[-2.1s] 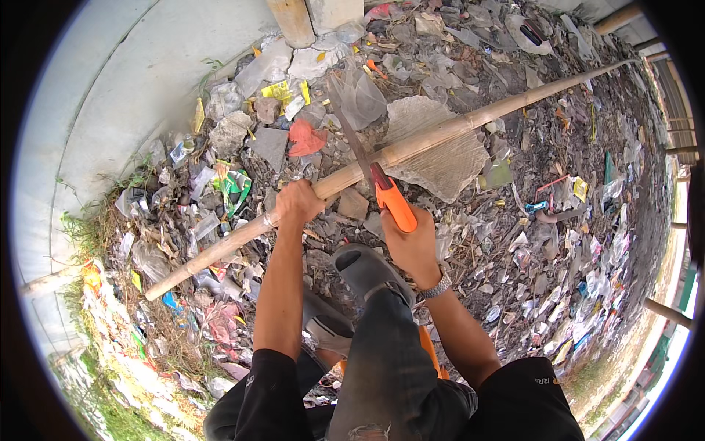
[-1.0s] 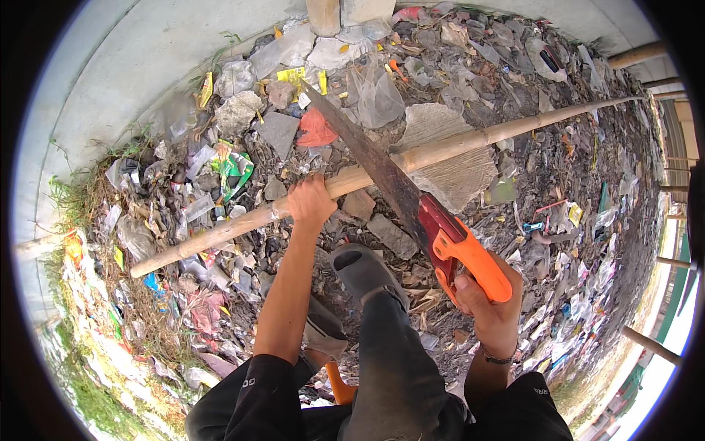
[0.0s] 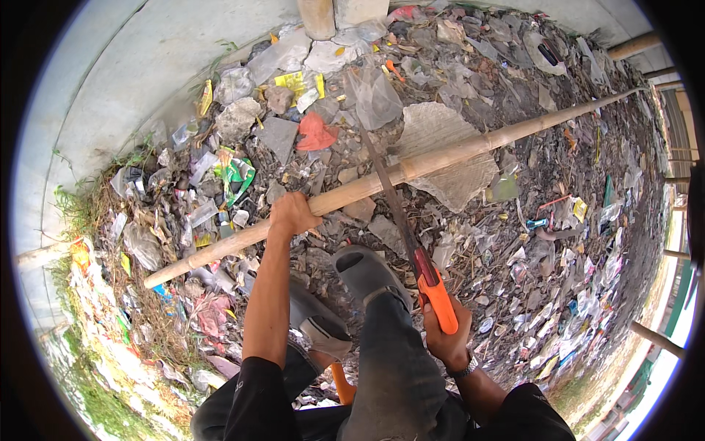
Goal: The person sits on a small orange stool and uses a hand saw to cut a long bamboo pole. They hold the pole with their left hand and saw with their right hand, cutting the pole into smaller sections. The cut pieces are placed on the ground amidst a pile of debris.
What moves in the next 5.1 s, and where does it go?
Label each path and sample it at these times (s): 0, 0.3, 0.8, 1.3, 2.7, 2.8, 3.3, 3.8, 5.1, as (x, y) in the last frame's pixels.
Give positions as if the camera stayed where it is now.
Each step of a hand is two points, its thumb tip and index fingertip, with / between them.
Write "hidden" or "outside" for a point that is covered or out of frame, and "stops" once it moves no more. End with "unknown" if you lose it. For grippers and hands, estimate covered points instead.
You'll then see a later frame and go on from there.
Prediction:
hand saw with orange handle: (410, 240) (416, 270) (405, 186) (488, 246) (486, 241) stops
long bamboo pole: (408, 169) (403, 170) (416, 154) (423, 164) (488, 199) (488, 199) (493, 192) (504, 202) (417, 210)
short bamboo piece: hidden hidden hidden hidden (260, 280) (259, 275) (248, 304) (130, 177) (234, 177)
left hand: (316, 218)/(303, 207) (313, 218)/(304, 206) (318, 218)/(308, 211) (307, 230)/(300, 213) (299, 282)/(294, 266) (291, 284)/(293, 269) (272, 323)/(280, 309) (139, 188)/(129, 171) (224, 293)/(210, 265)
right hand: (425, 306)/(427, 303) (427, 333)/(428, 326) (420, 245)/(421, 237) (476, 300)/(480, 301) (414, 254)/(400, 235) (412, 253)/(399, 233) (416, 237)/(406, 219) (418, 254)/(406, 239) (310, 310)/(292, 287)

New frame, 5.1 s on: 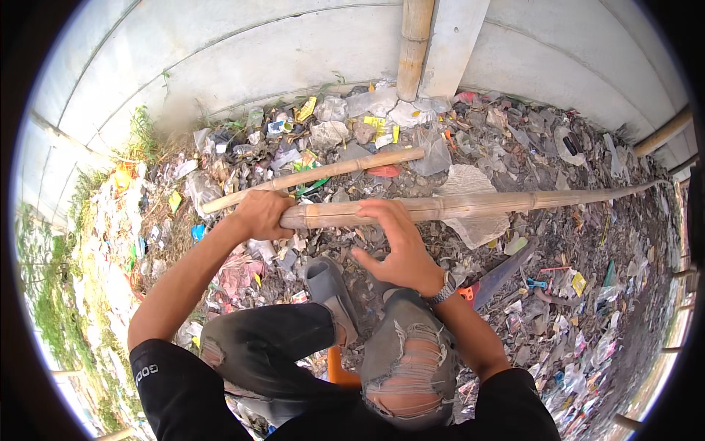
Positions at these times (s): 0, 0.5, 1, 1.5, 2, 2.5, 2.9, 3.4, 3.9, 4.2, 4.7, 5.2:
hand saw with orange handle: (492, 281) (492, 281) (492, 281) (492, 281) (492, 281) (486, 288) (486, 286) (486, 284) (529, 272) (481, 239) (479, 235) (491, 234)
long bamboo pole: (452, 206) (410, 249) (393, 223) (388, 215) stops
short bamboo piece: (314, 174) (314, 174) (314, 174) (314, 174) (330, 185) (333, 194) (323, 202) (346, 208) (342, 207) (339, 206) (333, 207) (330, 207)
left hand: (293, 234)/(290, 212) (202, 271)/(201, 257) (220, 244)/(217, 227) (310, 204)/(300, 169) (321, 195)/(328, 179) (324, 205)/(336, 182) (332, 215)/(344, 190) (334, 222)/(350, 197) (322, 221)/(335, 197) (315, 220)/(328, 196) (319, 221)/(332, 198) (333, 220)/(345, 197)
right hand: (373, 244)/(374, 216) (459, 302)/(468, 293) (449, 278)/(460, 267) (438, 268)/(444, 257) (423, 282)/(428, 272) (454, 304)/(462, 297) (465, 299)/(473, 293) (471, 298)/(476, 293) (473, 297)/(476, 293) (471, 290)/(474, 286) (483, 285)/(482, 282) (492, 284)/(491, 280)

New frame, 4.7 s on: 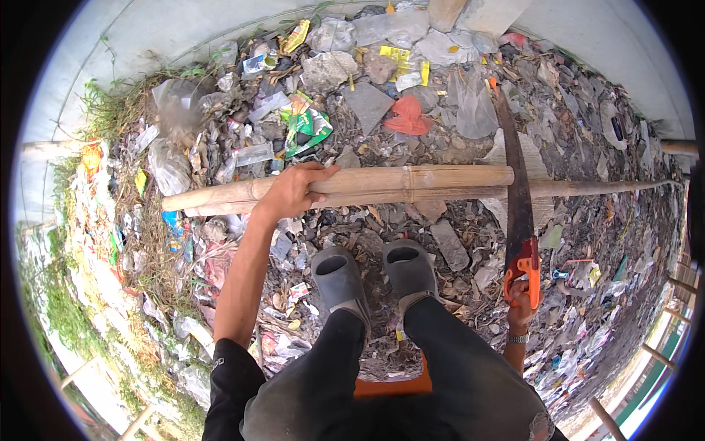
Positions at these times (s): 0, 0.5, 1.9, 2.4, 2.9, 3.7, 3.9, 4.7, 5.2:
hand saw with orange handle: (520, 220) (531, 223) (544, 227) (543, 213) (543, 228) (569, 214) (569, 213) (513, 237) (508, 254)
long bamboo pole: (424, 196) (424, 196) (424, 196) (424, 196) (424, 196) (424, 196) (464, 187) (462, 201) (491, 195)
short bamboo piece: (339, 181) (337, 179) (374, 181) (375, 180) (372, 174) (323, 136) stops
left hand: (321, 200)/(337, 166) (340, 198)/(357, 165) (355, 199)/(374, 165) (355, 198)/(374, 166) (351, 191)/(369, 159) (403, 205)/(401, 165) (376, 209)/(369, 182) (317, 219)/(309, 194) (428, 224)/(437, 186)
right hand: (520, 292)/(518, 288) (529, 292)/(528, 286) (545, 298)/(544, 295) (551, 277)/(548, 277) (548, 297)/(546, 293) (557, 294)/(556, 288) (557, 294)/(558, 289) (489, 319)/(492, 319) (484, 317)/(485, 316)

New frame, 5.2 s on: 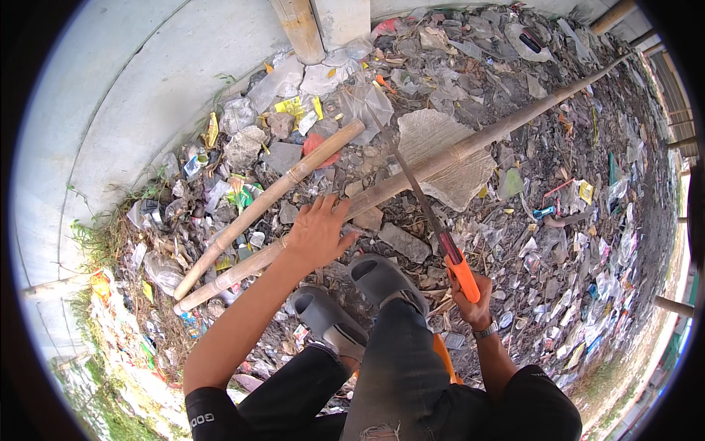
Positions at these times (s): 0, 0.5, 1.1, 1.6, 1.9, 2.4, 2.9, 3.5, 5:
hand saw with orange handle: (436, 226) (433, 223) (423, 237) (432, 250) (418, 219) (426, 238) (423, 231) (433, 249) (422, 225)
left hand: (352, 237)/(343, 203) (370, 214)/(354, 198) (377, 212)/(360, 202) (373, 211)/(364, 203) (374, 212)/(366, 205) (373, 212)/(366, 205) (372, 212)/(365, 205) stops
right hand: (457, 291)/(457, 290) (456, 294)/(458, 294) (444, 301)/(446, 302) (448, 316)/(452, 316) (444, 287)/(446, 287) (446, 306)/(449, 305) (451, 305)/(452, 303) (459, 324)/(463, 325) (448, 299)/(453, 299)

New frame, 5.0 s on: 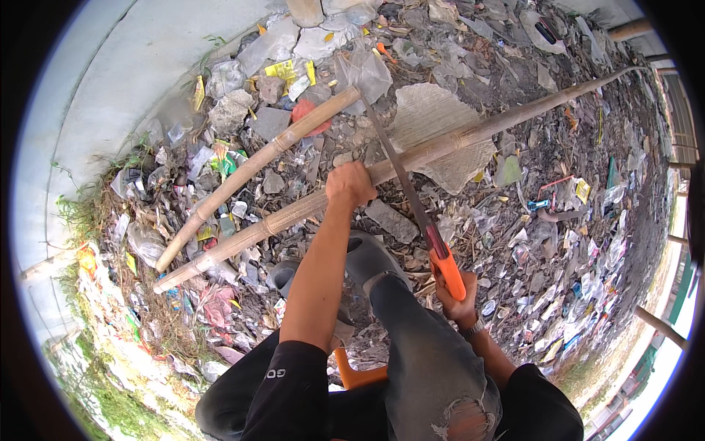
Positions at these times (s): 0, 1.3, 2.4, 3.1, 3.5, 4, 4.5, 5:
hand saw with orange handle: (418, 207) (427, 239) (428, 220) (474, 204) (400, 218) (416, 206) (412, 251) (426, 207)
left hand: (361, 186)/(356, 180) (349, 187)/(342, 186) (348, 184)/(339, 182) (354, 190)/(342, 185) (349, 190)/(340, 184) (354, 183)/(340, 185) (350, 178)/(339, 177) (352, 189)/(345, 187)
right hand: (437, 287)/(442, 289) (434, 305)/(442, 313) (444, 292)/(446, 293) (486, 266)/(486, 284) (421, 284)/(428, 289) (435, 281)/(440, 286) (433, 314)/(441, 317) (444, 272)/(445, 272)

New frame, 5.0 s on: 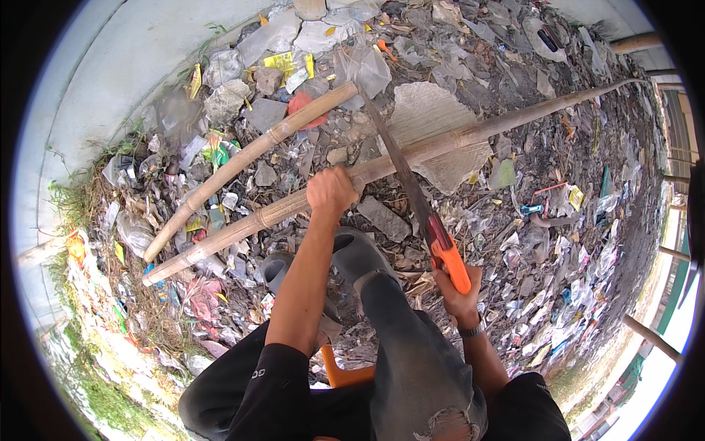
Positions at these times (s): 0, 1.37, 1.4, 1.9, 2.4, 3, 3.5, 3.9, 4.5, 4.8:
hand saw with orange handle: (420, 206) (431, 257) (428, 249) (424, 247) (442, 245) (518, 198) (406, 217) (417, 242) (406, 219) (416, 236)
long bamboo pole: (388, 164) (386, 162) (388, 161) (389, 162) (404, 152) (394, 150) (384, 166) stops
left hand: (345, 186)/(337, 184) (347, 185)/(340, 182) (347, 184)/(339, 181) (347, 188)/(339, 183) (348, 181)/(337, 176) (336, 182)/(327, 173) (332, 193)/(324, 185) (336, 189)/(326, 182) (334, 194)/(325, 186) (333, 181)/(324, 174)
right hand: (436, 272)/(437, 272) (445, 328)/(445, 313) (444, 330)/(444, 316) (437, 324)/(444, 331) (448, 326)/(450, 332) (527, 320)/(529, 307) (421, 286)/(429, 293) (439, 329)/(445, 335) (422, 300)/(428, 302) (434, 315)/(436, 315)

